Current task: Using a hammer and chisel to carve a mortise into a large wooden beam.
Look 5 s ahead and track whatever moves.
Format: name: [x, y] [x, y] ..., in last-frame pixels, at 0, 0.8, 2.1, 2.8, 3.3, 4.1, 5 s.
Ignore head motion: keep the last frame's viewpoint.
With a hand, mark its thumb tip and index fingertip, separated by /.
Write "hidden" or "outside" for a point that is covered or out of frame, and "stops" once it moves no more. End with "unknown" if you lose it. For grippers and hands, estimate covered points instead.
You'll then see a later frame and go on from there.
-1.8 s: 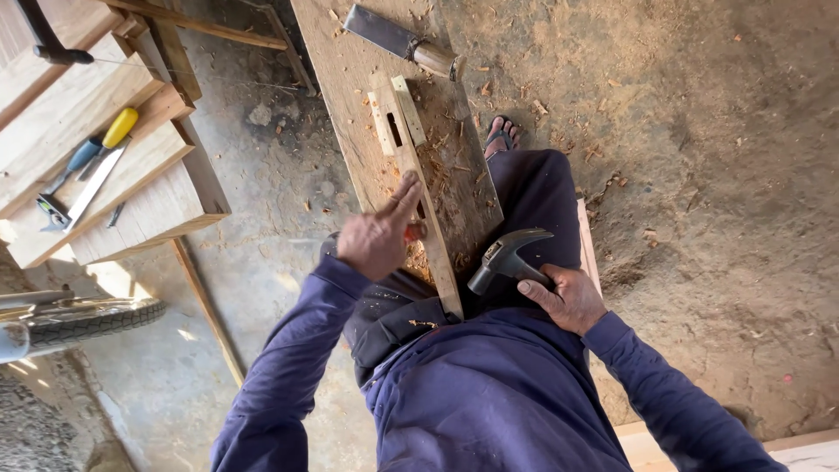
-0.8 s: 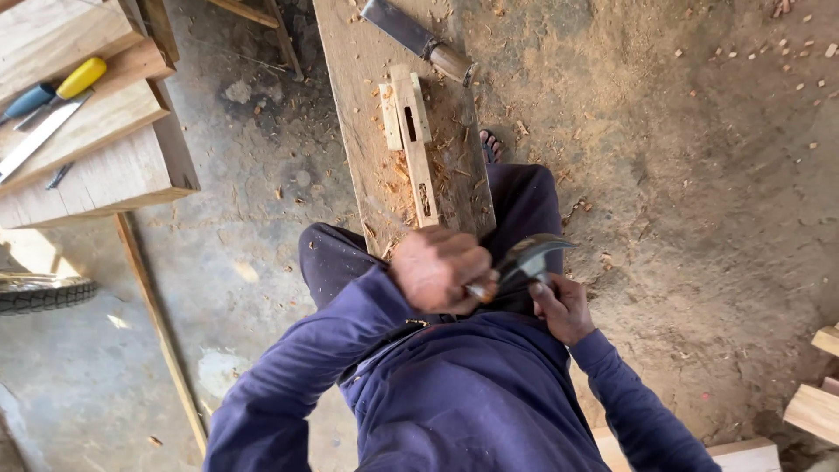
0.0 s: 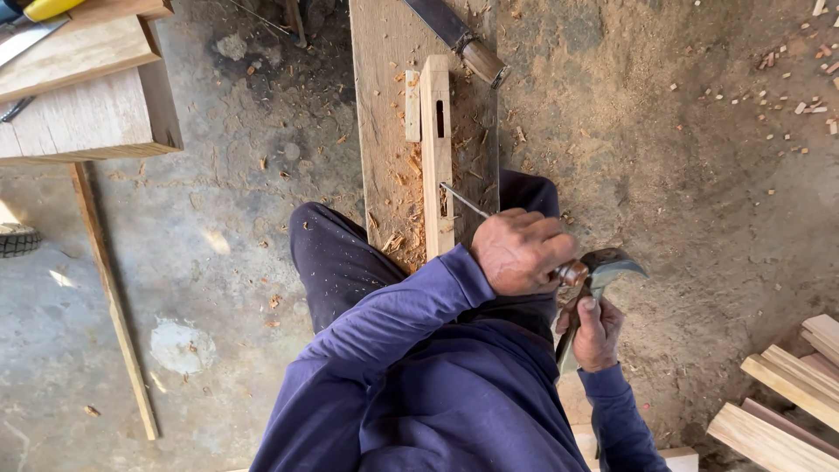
claw hammer with dark wooden handle: [589, 295] [744, 379] [589, 306] [589, 316] [571, 280] [492, 197] [591, 263]
narrow chisel with orange-brown handle: [514, 236] [505, 211] [453, 102] [403, 175] [416, 189] hidden [454, 103]
left hand: [564, 275]/[564, 250] [556, 237]/[546, 210] [490, 38]/[483, 48] [429, 156]/[414, 161] [457, 171]/[432, 178] [490, 178]/[479, 167] [497, 84]/[488, 80]
right hand: [587, 300]/[570, 306] [811, 438]/[682, 355] [608, 322]/[571, 325] [602, 338]/[566, 329] [571, 310]/[556, 304] [503, 252]/[534, 251] [596, 291]/[565, 300]

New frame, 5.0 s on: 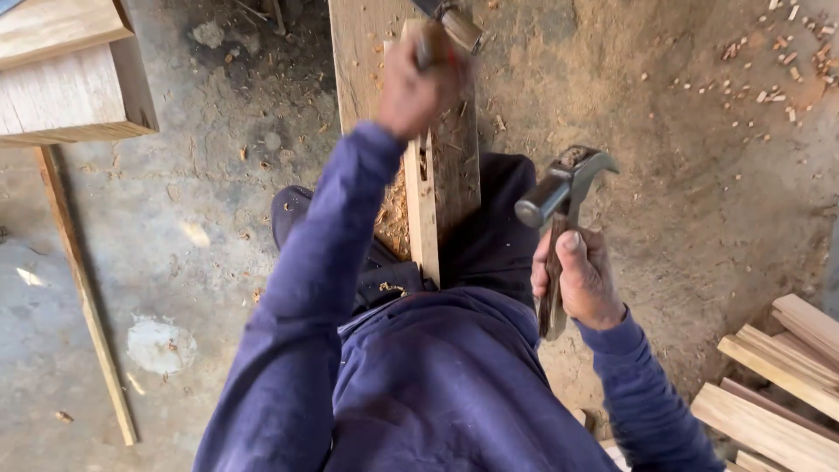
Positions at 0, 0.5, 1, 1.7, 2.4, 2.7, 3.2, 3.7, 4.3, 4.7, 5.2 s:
claw hammer with dark wooden handle: [564, 223] [578, 253] [577, 256] [609, 259] [550, 217] [548, 277] [556, 386] [487, 292] [470, 303] [483, 342] [472, 321]
narrow chisel with orange-brown handle: [430, 81] [434, 121] [439, 239] [489, 179] [456, 210] [451, 248] [444, 233] [440, 229] [437, 236] [437, 243] [435, 243]
left hand: [468, 62]/[460, 59] [465, 123]/[449, 101] [470, 259]/[469, 241] [539, 194]/[534, 174] [501, 228]/[492, 214] [499, 266]/[488, 261] [493, 240]/[477, 245] [488, 256]/[471, 255] [483, 266]/[470, 261] [477, 273]/[468, 264] [466, 281]/[465, 266]
right hand: [569, 245]/[542, 264] [592, 261]/[556, 279] [594, 268]/[555, 282] [628, 275]/[581, 278] [551, 247]/[537, 257] [554, 299]/[533, 304] [544, 367]/[542, 339] [505, 319]/[504, 313] [468, 327]/[488, 303] [467, 336]/[484, 302] [470, 339]/[485, 309]

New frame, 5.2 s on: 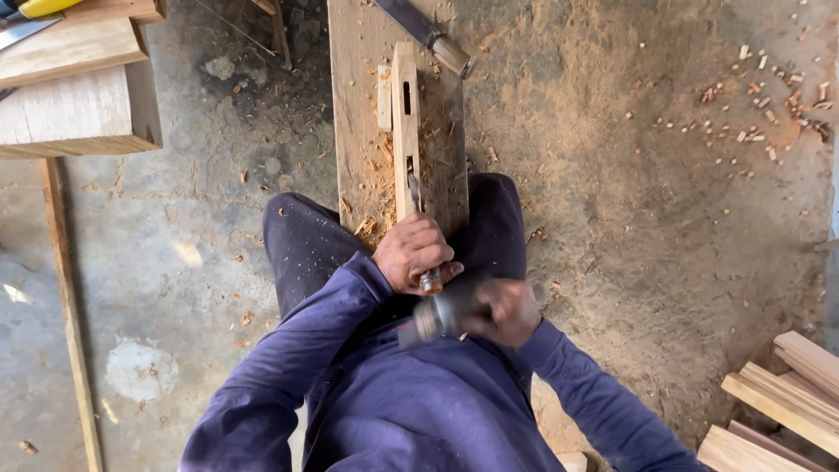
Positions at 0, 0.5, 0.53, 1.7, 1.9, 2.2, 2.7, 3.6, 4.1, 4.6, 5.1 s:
claw hammer with dark wooden handle: [459, 312] [474, 306] [470, 309] [456, 278] [462, 342] [451, 296] [451, 308] [498, 309] [540, 286] [593, 293] [606, 288]
narrow chisel with orange-brown handle: [421, 233] [405, 119] [408, 140] [424, 206] [425, 220] [426, 218] [427, 227] [353, 175] [402, 219] [484, 215] [479, 200]
left hand: [451, 270]/[449, 254] [438, 107]/[437, 109] [444, 137]/[437, 138] [467, 245]/[443, 242] [465, 246]/[444, 244] [461, 256]/[443, 254] [461, 256]/[448, 251] [419, 165]/[422, 130] [459, 237]/[452, 230] [522, 257]/[525, 232] [525, 230]/[516, 211]
right hand: [456, 328]/[473, 302] [455, 328]/[466, 312] [454, 330]/[464, 311] [453, 326]/[482, 305] [455, 327]/[467, 311] [453, 315]/[469, 305] [454, 321]/[475, 297] [498, 322]/[508, 327] [539, 302]/[527, 306] [604, 303]/[569, 306] [604, 302]/[578, 304]

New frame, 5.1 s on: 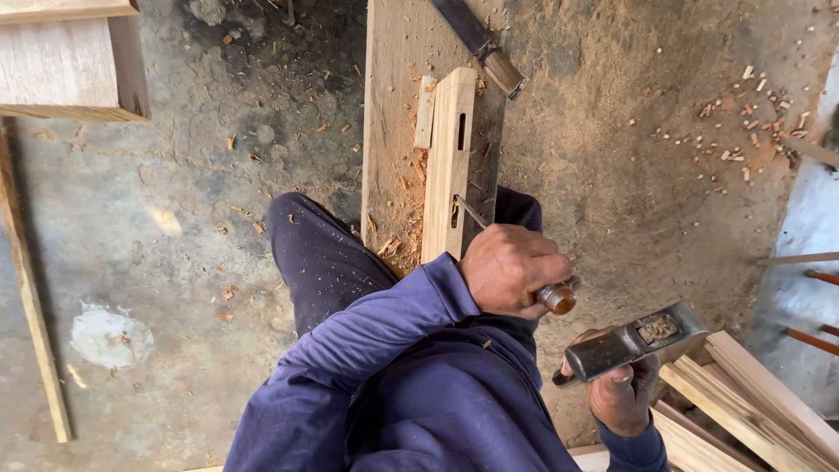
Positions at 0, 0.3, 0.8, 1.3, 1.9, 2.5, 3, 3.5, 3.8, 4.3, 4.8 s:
claw hammer with dark wooden handle: [619, 351] [629, 356] [628, 351] [676, 407] [574, 281] [592, 325] [588, 327] [604, 334] [614, 305] [519, 213] [540, 344]
narrow chisel with orange-brown handle: [514, 254] [512, 261] [510, 254] [503, 247] [503, 237] [469, 123] [487, 132] [486, 137] [488, 178] [477, 236] [467, 290]
left hand: [560, 297]/[555, 278] [555, 306]/[547, 288] [556, 299]/[547, 279] [548, 275]/[538, 265] [547, 262]/[534, 245] [519, 107]/[519, 97] [552, 133]/[520, 128] [545, 138]/[504, 134] [535, 193]/[509, 179] [491, 212]/[495, 192] [496, 353]/[511, 337]
right hand: [621, 373]/[584, 354] [622, 378]/[599, 362] [613, 374]/[602, 352] [630, 430]/[603, 367] [594, 336]/[573, 330] [608, 342]/[556, 332] [606, 350]/[548, 335] [624, 360]/[560, 339] [637, 328]/[578, 310] [526, 255]/[525, 267] [544, 367]/[525, 349]

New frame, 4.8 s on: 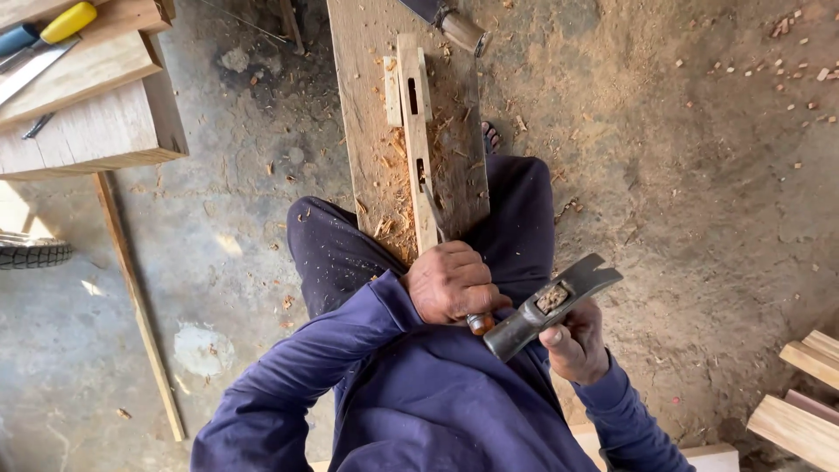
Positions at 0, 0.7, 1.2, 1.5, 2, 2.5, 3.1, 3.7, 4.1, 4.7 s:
claw hammer with dark wooden handle: [551, 312] [487, 310] [481, 306] [510, 292] [551, 309] [564, 309] [609, 316] [588, 231] [565, 266] [579, 285]
narrow chisel with orange-brown handle: [452, 257] [435, 248] [433, 242] [424, 136] [377, 213] [434, 226] [496, 213] [478, 179] [471, 215] [413, 119]
left hand: [490, 319]/[501, 300] [479, 286]/[470, 277] [463, 276]/[461, 264] [473, 151]/[448, 142] [440, 224]/[437, 222] [493, 254]/[484, 241] [543, 244]/[546, 224] [513, 191]/[502, 166] [508, 234]/[508, 212] [466, 106]/[445, 118]
right hand: [550, 334]/[540, 320] [487, 341]/[514, 312] [472, 330]/[496, 306] [506, 314]/[518, 311] [544, 329]/[538, 323] [556, 327]/[548, 321] [610, 338]/[588, 317] [563, 262]/[558, 260] [569, 292]/[551, 295] [588, 307]/[559, 309]

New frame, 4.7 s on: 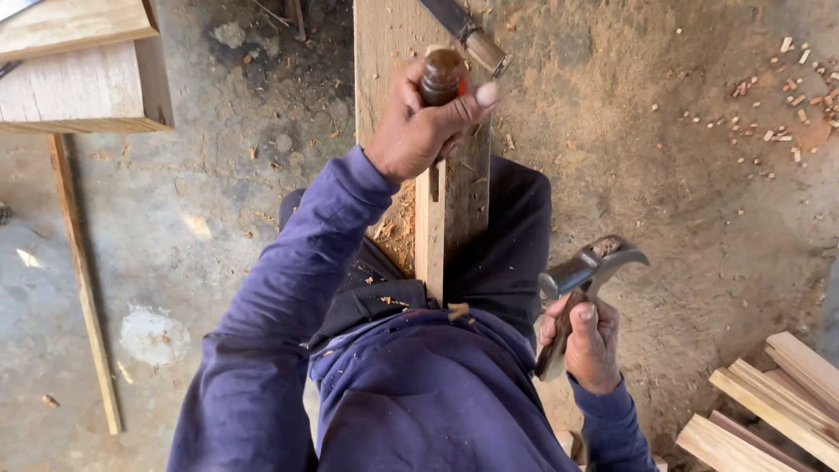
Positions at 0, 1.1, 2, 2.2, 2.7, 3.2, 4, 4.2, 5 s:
claw hammer with dark wooden handle: [577, 294] [506, 228] [562, 309] [551, 324] [482, 303] [505, 283] [484, 301] [479, 299] [586, 211]
narrow chisel with orange-brown handle: [438, 115] [440, 217] [456, 240] [456, 257] [439, 239] [420, 126] [436, 236] [436, 231] [515, 262]
left hand: [494, 107]/[468, 118] [482, 229]/[462, 220] [504, 285]/[489, 266] [499, 310]/[490, 289] [462, 297]/[463, 275] [457, 116]/[433, 114] [463, 285]/[471, 277] [456, 280]/[467, 268] [542, 323]/[565, 313]
right hand: [587, 314]/[554, 316] [510, 261]/[509, 268] [569, 331]/[543, 329] [553, 348]/[532, 345] [476, 337]/[500, 320] [498, 310]/[511, 309] [476, 336]/[502, 312] [475, 337]/[495, 309] [572, 239]/[534, 247]

